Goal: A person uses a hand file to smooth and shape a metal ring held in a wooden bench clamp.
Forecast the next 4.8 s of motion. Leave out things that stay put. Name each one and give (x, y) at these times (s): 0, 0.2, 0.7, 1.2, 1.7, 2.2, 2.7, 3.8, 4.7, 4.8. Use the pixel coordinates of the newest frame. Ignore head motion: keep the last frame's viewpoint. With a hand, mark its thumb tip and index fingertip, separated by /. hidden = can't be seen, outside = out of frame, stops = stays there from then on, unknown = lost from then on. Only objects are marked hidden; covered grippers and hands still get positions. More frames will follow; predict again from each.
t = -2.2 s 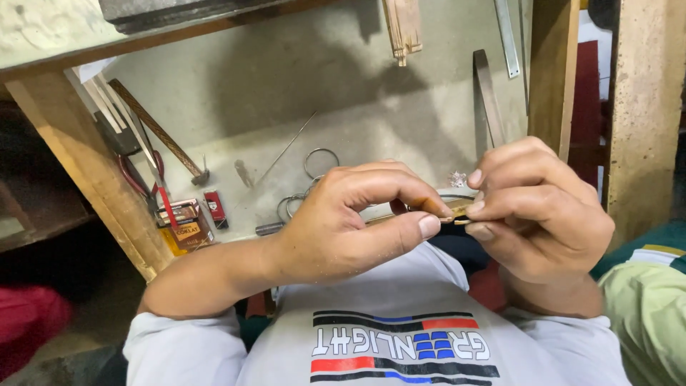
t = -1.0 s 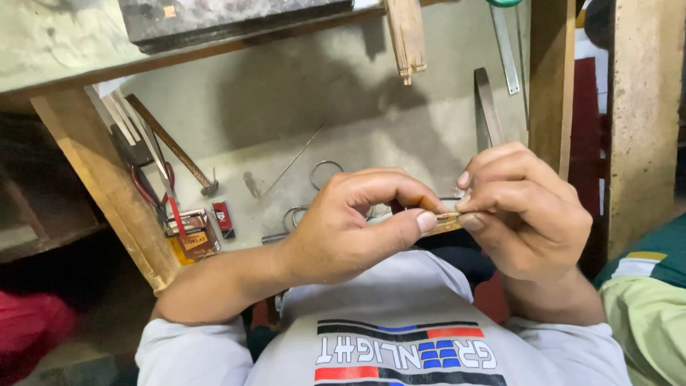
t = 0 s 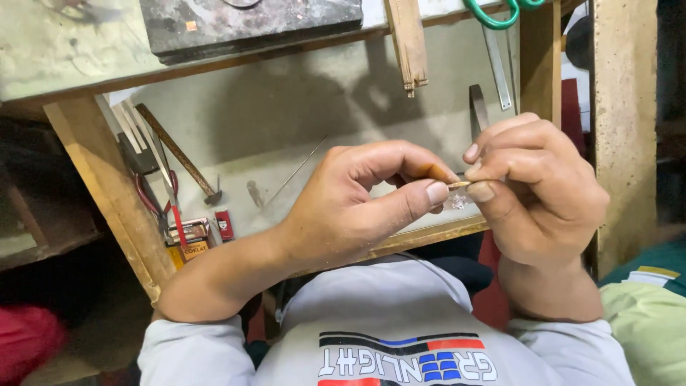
thin metal bangle: (456, 183) (455, 179) (450, 201) (442, 175) (455, 178) (462, 185) (461, 193) (461, 203) (467, 197) (466, 196)
left hand: (441, 189)/(451, 187) (440, 184)/(450, 182) (435, 214)/(443, 207) (433, 152)/(445, 149) (441, 162)/(453, 160) (439, 172)/(454, 171) (435, 190)/(452, 187) (433, 200)/(444, 194) (443, 183)/(447, 186) (444, 184)/(447, 187)
right hand: (478, 186)/(474, 178) (472, 179)/(473, 172) (470, 197)/(474, 191) (550, 144)/(500, 116) (477, 140)/(470, 133) (481, 149)/(475, 143) (478, 163)/(466, 164) (473, 170)/(462, 172) (481, 164)/(467, 165) (482, 165)/(466, 165)

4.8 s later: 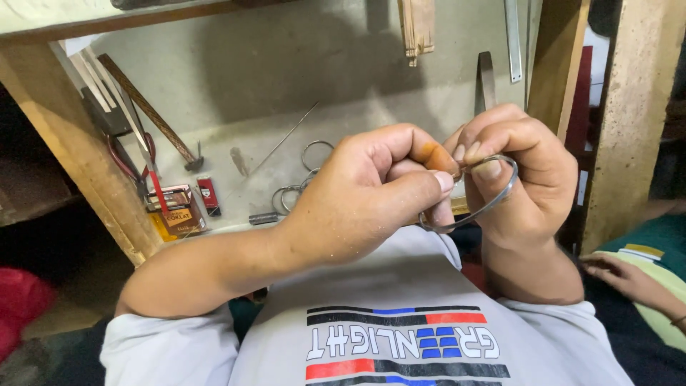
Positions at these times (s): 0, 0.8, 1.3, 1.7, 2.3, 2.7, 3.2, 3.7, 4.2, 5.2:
thin metal bangle: (469, 194) (472, 202) (473, 206) (469, 206) (462, 203) (458, 200) (452, 197) (455, 208) (454, 213) (435, 193)
left hand: (447, 179)/(450, 183) (449, 186)/(458, 187) (448, 191)/(459, 193) (443, 189)/(456, 194) (440, 188)/(447, 189) (441, 189)/(450, 191) (445, 189)/(453, 200) (441, 198)/(451, 197) (443, 192)/(449, 196) (423, 212)/(435, 198)
right hand: (491, 161)/(473, 157) (493, 168)/(478, 164) (495, 171)/(479, 170) (489, 173)/(471, 171) (482, 172)/(462, 169) (480, 175)/(465, 170) (484, 179)/(469, 176) (488, 190)/(468, 179) (476, 185)/(463, 179) (466, 197)/(461, 188)

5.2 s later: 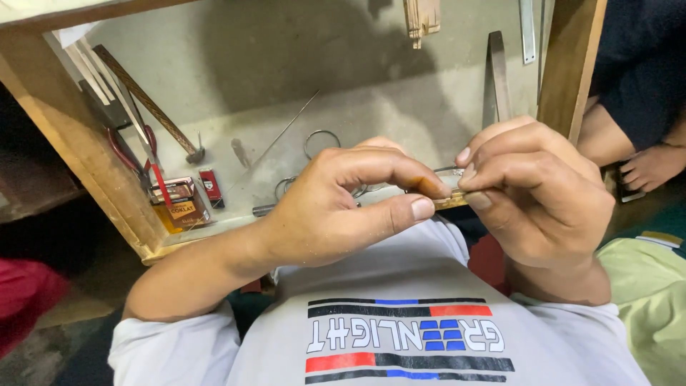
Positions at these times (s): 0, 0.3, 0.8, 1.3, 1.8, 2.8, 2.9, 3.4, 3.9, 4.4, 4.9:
left hand: (429, 207)/(442, 192) (423, 206)/(438, 194) (425, 209)/(441, 198) (424, 210)/(442, 199) (426, 211)/(443, 200) (431, 196)/(442, 191) (429, 194)/(440, 192) (433, 196)/(444, 193) (437, 195)/(448, 192) (437, 193)/(449, 186) (431, 165)/(449, 157)
right hand: (475, 191)/(470, 180) (471, 194)/(467, 184) (472, 197)/(466, 186) (474, 202)/(467, 187) (474, 202)/(466, 189) (470, 190)/(462, 181) (468, 191)/(462, 180) (471, 193)/(470, 182) (470, 191)/(470, 178) (474, 188)/(470, 174) (567, 148)/(529, 107)

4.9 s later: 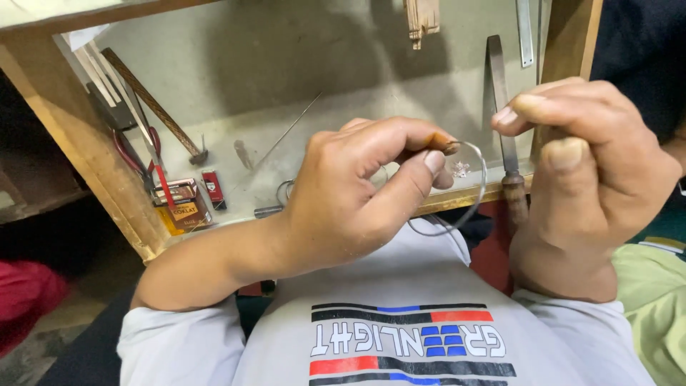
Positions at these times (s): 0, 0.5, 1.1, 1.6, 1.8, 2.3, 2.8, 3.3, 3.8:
thin metal bangle: (443, 188) (461, 195) (471, 196) (468, 192) (462, 188) (459, 194) (457, 196) (451, 196) (447, 201)
left hand: (431, 159)/(448, 151) (441, 172)/(457, 171) (449, 175)/(461, 176) (447, 177)/(465, 181) (443, 177)/(454, 173) (437, 183)/(449, 178) (438, 183)/(450, 182) (432, 182)/(444, 184) (428, 188)/(439, 184)
right hand: (562, 139)/(525, 103) (478, 166)/(468, 143) (484, 153)/(470, 150) (490, 168)/(471, 153) (481, 161)/(466, 150) (478, 160)/(472, 157) (478, 166)/(468, 159) (468, 168)/(458, 163) (465, 174)/(455, 168)

